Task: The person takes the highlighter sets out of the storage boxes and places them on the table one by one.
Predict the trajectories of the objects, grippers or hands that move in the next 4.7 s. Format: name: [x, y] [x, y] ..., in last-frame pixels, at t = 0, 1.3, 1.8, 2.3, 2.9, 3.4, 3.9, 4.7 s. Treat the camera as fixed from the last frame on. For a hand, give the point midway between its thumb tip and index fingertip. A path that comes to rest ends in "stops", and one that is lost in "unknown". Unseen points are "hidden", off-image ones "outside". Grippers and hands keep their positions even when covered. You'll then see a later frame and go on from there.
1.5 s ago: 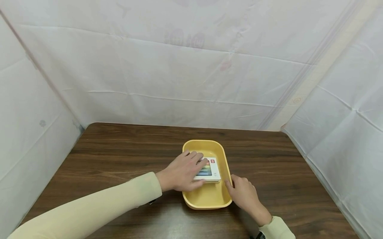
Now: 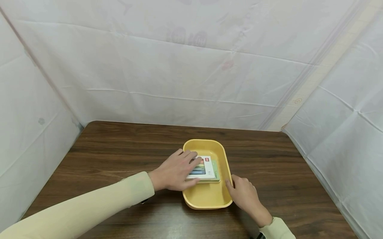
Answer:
white highlighter box: [197, 167] [190, 166] [186, 168] [185, 167] [181, 167] [180, 167] [177, 168] [172, 170]
left hand: [196, 171] [189, 169] [186, 170] [184, 169] [181, 170] [178, 169] [175, 169] [170, 172]

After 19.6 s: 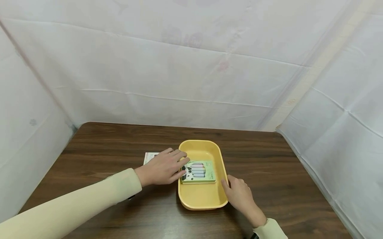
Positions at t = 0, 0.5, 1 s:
left hand: [182, 167] [188, 168] [195, 169]

